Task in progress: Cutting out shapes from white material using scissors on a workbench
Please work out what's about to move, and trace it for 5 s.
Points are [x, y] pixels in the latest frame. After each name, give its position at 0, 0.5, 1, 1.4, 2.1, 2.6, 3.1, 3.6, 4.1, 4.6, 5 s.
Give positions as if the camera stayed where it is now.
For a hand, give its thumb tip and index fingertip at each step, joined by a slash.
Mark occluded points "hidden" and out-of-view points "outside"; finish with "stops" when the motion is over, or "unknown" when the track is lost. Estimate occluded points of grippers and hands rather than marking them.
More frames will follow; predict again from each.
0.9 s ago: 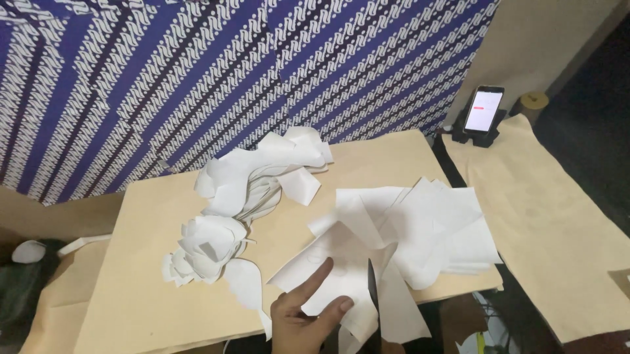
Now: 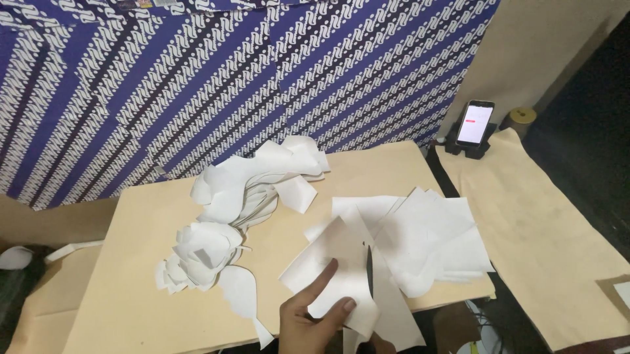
black scissors: hidden [359, 278] [361, 295] [361, 302] hidden hidden [365, 288] [396, 275] [394, 261] [371, 285] [349, 303]
white material piece: [333, 270] [325, 229] [336, 261] [333, 260] [334, 258] [332, 256] [339, 266] [324, 294] [342, 270] [295, 247] [301, 257]
left hand: [351, 300]/[336, 262] [328, 235]/[326, 222] [324, 266]/[316, 225] [320, 269]/[309, 226] [322, 264]/[314, 222] [321, 264]/[313, 220] [329, 275]/[325, 233] [328, 298]/[319, 223] outside/[364, 336] [324, 257]/[309, 249] [331, 268]/[318, 261]

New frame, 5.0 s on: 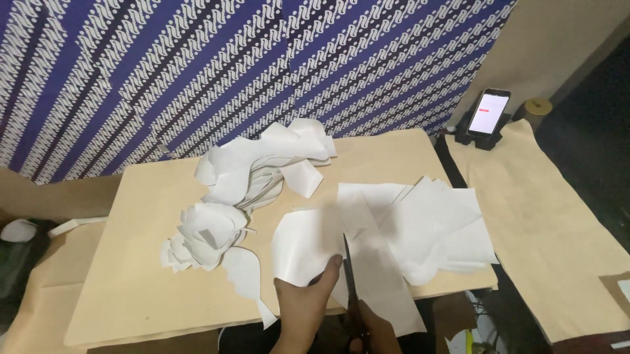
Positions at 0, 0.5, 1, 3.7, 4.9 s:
black scissors: [351, 290] [356, 291] [358, 289] [441, 290] [373, 285]
white material piece: [307, 244] [310, 246] [313, 247] [299, 231] [285, 222]
left hand: [338, 255]/[324, 248] [343, 259]/[308, 276] [345, 260]/[327, 240] [282, 229]/[279, 226] [268, 235]/[271, 235]
right hand: [365, 333]/[342, 308] [356, 329]/[342, 308] [355, 328]/[351, 306] [409, 344]/outside [379, 305]/[389, 290]

